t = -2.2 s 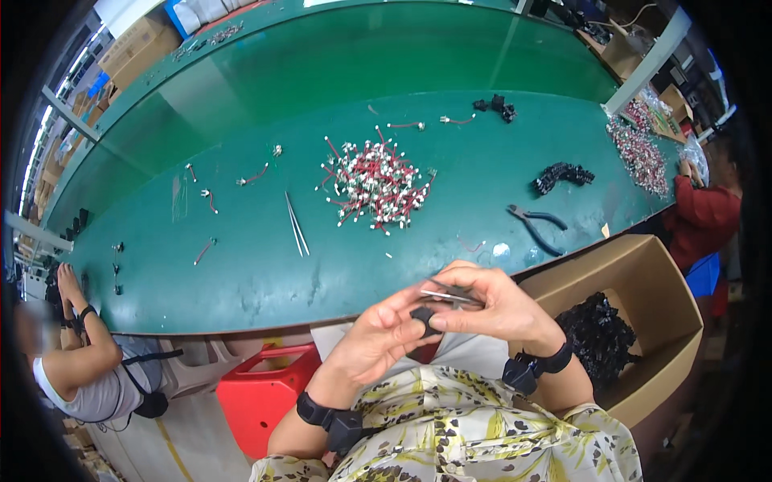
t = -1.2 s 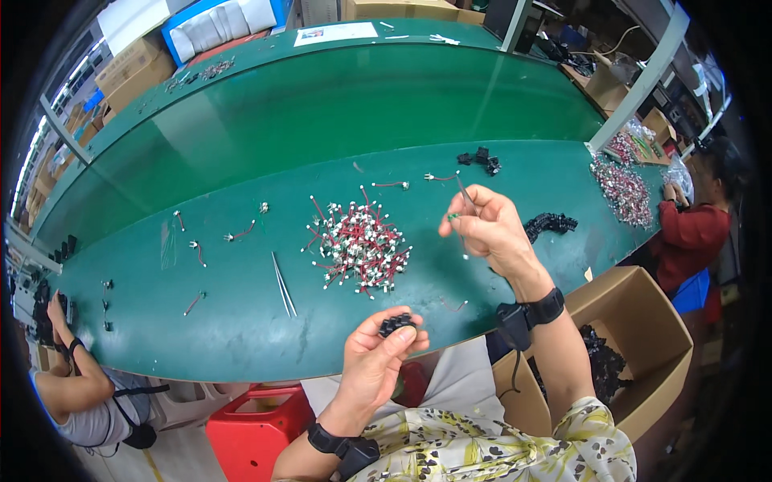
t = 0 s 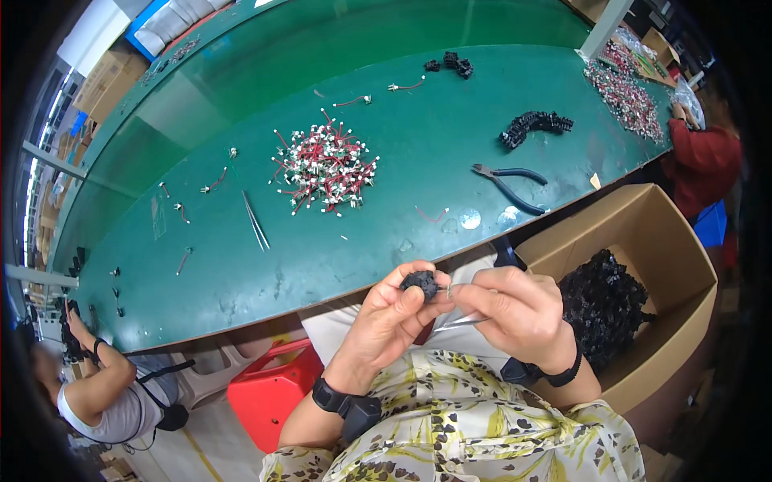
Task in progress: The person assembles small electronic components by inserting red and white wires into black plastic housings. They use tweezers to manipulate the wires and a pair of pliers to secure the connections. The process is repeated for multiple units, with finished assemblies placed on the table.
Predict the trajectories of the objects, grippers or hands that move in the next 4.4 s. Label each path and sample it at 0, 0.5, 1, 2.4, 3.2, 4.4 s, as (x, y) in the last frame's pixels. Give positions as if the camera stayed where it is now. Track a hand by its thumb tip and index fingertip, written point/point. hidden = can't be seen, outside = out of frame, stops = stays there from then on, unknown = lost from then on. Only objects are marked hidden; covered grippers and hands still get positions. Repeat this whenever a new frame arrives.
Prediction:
metal tweezers: (466, 321) (459, 319) hidden (472, 291) (458, 284) (442, 271)
bunch of black plastic housings: (419, 284) (428, 284) (431, 293) (406, 304) (407, 293) (397, 290)
red wire with white connector: (451, 290) (451, 287) (453, 291) (454, 313) (453, 292) (429, 275)
black plastic housing: hidden hidden hidden (440, 290) (436, 276) (426, 272)
left hand: (414, 291)/(429, 265) (433, 299)/(441, 268) (444, 308)/(449, 277) (443, 304)/(443, 275) (440, 287)/(439, 265) (434, 282)/(430, 259)
right hand: (471, 309)/(465, 289) (479, 310)/(465, 284) (472, 313)/(464, 294) (483, 304)/(480, 280) (461, 293)/(459, 272) (453, 279)/(446, 265)

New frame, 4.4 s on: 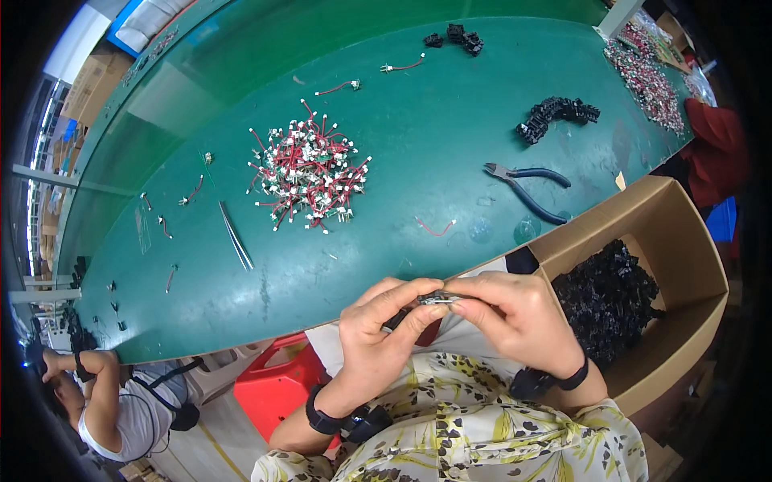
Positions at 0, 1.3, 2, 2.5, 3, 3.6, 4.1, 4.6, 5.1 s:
metal tweezers: (448, 298) (453, 284) (430, 300) (434, 299) (420, 290) (438, 289) (426, 295) (431, 291) (423, 295)
bunch of black plastic housings: (396, 318) (380, 313) (380, 324) (382, 323) (373, 320) (362, 316) (368, 324) (377, 317) (378, 321)
red wire with white connector: (432, 301) (419, 297) (418, 305) hidden hidden (399, 297) (401, 301) (410, 297) (410, 299)
black plastic housing: (429, 298) (414, 297) (408, 309) (413, 307) (401, 306) (386, 304) (391, 306) (401, 299) (402, 300)
left hand: (438, 308)/(434, 282) (425, 306)/(414, 274) (425, 316)/(418, 286) (426, 312)/(425, 287) (417, 299)/(415, 279) (405, 309)/(397, 282) (411, 312)/(406, 285) (421, 307)/(414, 282) (418, 306)/(418, 282)
right hand: (460, 308)/(452, 290) (465, 299)/(458, 279) (446, 311)/(443, 295) (456, 305)/(452, 288) (443, 294)/(438, 281) (446, 300)/(442, 282) (438, 307)/(440, 290) (446, 300)/(447, 286) (445, 300)/(442, 288)

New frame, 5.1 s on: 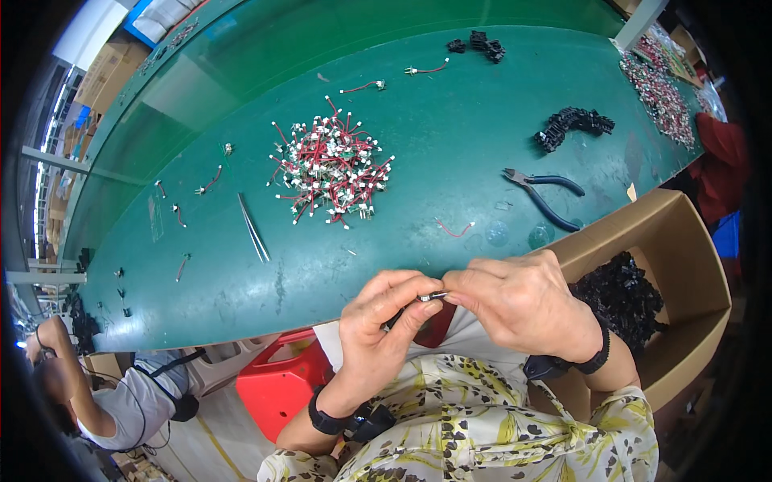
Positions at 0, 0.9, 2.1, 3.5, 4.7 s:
metal tweezers: (439, 294) (433, 300) (415, 164) (504, 304) (507, 335)
bunch of black plastic housings: (393, 318) hidden (379, 271) (431, 312) (437, 322)
red wire with white connector: (426, 298) (126, 271) stops
black plastic housing: (422, 296) (128, 266) stops
red wire with white connector: hidden hidden (385, 172) (477, 306) (466, 329)
left hand: (434, 304)/(435, 281) (217, 285)/(228, 254) (382, 283)/(397, 262) (451, 328)/(450, 294) (452, 342)/(454, 304)
right hand: (461, 299)/(458, 288) (410, 316)/(407, 287) (410, 173)/(407, 162) (477, 310)/(466, 306) (491, 341)/(480, 327)

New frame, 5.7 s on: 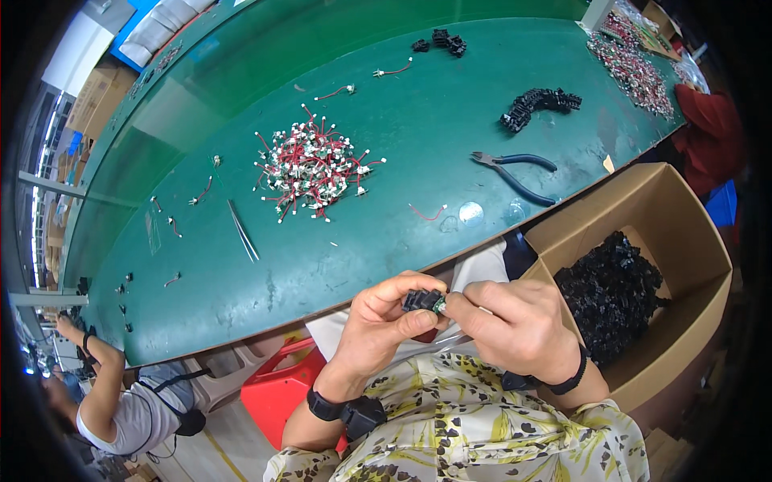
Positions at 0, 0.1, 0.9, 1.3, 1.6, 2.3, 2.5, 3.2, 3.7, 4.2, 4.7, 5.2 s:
metal tweezers: hidden hidden (485, 311) (487, 319) (482, 327) (450, 310) (448, 308) (435, 289) (424, 288) (397, 309) (378, 310) (391, 277)
bunch of black plastic housings: (421, 300) (422, 299) (423, 300) (415, 293) (426, 317) (407, 315) (404, 313) (388, 301) (367, 302) (333, 328) (340, 333) (160, 312)
red wire with white connector: (443, 306) (445, 303) (476, 324) (490, 349) (488, 360) (459, 316) (445, 302) (394, 294) (358, 288) (286, 328) (176, 287) (144, 271)
black plastic housing: hidden hidden (441, 305) (465, 320) (461, 334) (434, 300) (430, 295) (401, 274) (356, 285) (291, 325) (290, 325) (152, 276)
left hand: (434, 318)/(440, 284) (436, 318)/(441, 283) (428, 317)/(440, 272) (415, 297)/(430, 276) (443, 321)/(453, 303) (437, 320)/(440, 289) (436, 317)/(439, 290) (421, 292)/(421, 272) (404, 298)/(395, 270) (379, 325)/(362, 302) (377, 321)/(364, 304) (166, 289)/(147, 282)
right hand: (465, 316)/(455, 300) (462, 316)/(453, 300) (451, 320)/(444, 284) (471, 317)/(460, 287) (477, 327)/(452, 297) (473, 319)/(460, 298) (464, 318)/(455, 295) (444, 298)/(435, 279) (424, 297)/(415, 279) (399, 319)/(392, 296) (390, 316)/(383, 300) (388, 293)/(381, 270)

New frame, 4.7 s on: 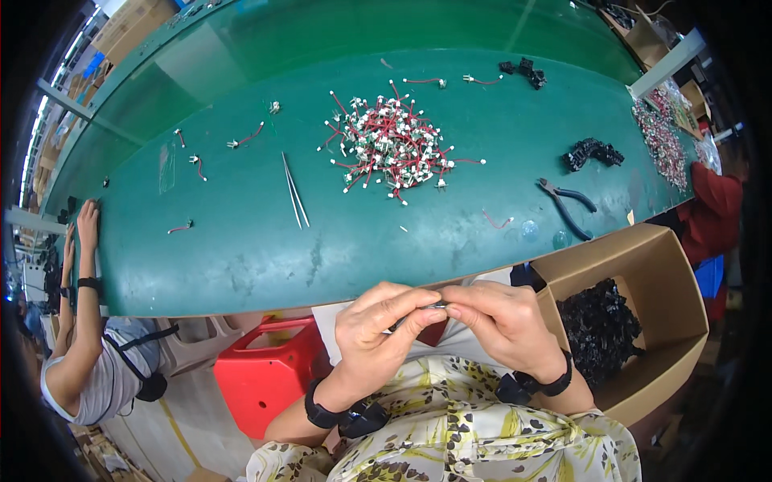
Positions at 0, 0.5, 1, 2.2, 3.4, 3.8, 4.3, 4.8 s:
metal tweezers: (440, 305) (458, 274) (492, 286) (471, 193) (532, 132) (573, 231) (554, 297) (537, 348)
bunch of black plastic housings: (397, 323) (158, 262) (443, 274) (427, 274) (483, 234) (496, 243) (496, 282) (505, 297)
red wire with white connector: (216, 237) (153, 209) (137, 182) (137, 182) hidden hidden hidden hidden
black plastic housing: (428, 306) (161, 217) (139, 192) (139, 192) hidden hidden hidden hidden
red wire with white connector: hidden hidden hidden (451, 176) (516, 135) (535, 246) (518, 291) (520, 307)
red wire with white connector: hidden hidden hidden hidden (502, 214) (504, 188) stops
left hand: (437, 316)/(432, 296) (172, 237)/(150, 224) (427, 264)/(447, 238) (421, 285)/(433, 244) (487, 243)/(490, 222) (501, 258)/(499, 222) (504, 304)/(502, 262) (504, 315)/(516, 281)
right hand: (452, 312)/(447, 296) (453, 290)/(448, 266) (463, 301)/(471, 255) (452, 203)/(465, 181) (523, 135)/(520, 142) (546, 242)/(541, 238) (526, 300)/(526, 284) (527, 324)/(533, 308)

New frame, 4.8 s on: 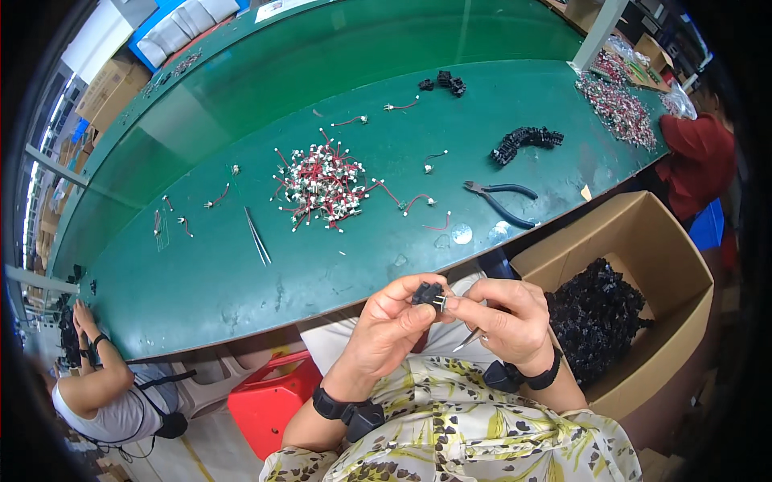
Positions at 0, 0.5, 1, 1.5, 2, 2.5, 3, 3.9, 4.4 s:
metal tweezers: (469, 339) (472, 344) (470, 356) (466, 354) (488, 327) (482, 314) (447, 317) (452, 317) (438, 303)
bunch of black plastic housings: (427, 295) (430, 307) (429, 310) (431, 315) (429, 306) (407, 324) (403, 324) (396, 325) (394, 321)
red wire with white connector: (444, 302) (447, 309) (448, 317) (456, 329) (465, 341) (449, 349) (434, 320) (429, 316) (423, 303)
black plastic housing: hidden hidden hidden hidden (455, 312) (438, 316) (429, 313) (426, 313) (421, 303)
left hand: (425, 311)/(439, 280) (435, 326)/(440, 294) (425, 326)/(440, 296) (434, 334)/(446, 303) (429, 316)/(444, 291) (432, 321)/(442, 300) (434, 327)/(439, 300) (433, 326)/(434, 300) (432, 312)/(429, 290)
right hand: (462, 318)/(450, 301) (464, 325)/(452, 311) (462, 332)/(450, 315) (461, 333)/(452, 319) (461, 320)/(453, 295) (467, 327)/(463, 289) (466, 324)/(459, 309) (456, 326)/(448, 305) (449, 313)/(443, 295)

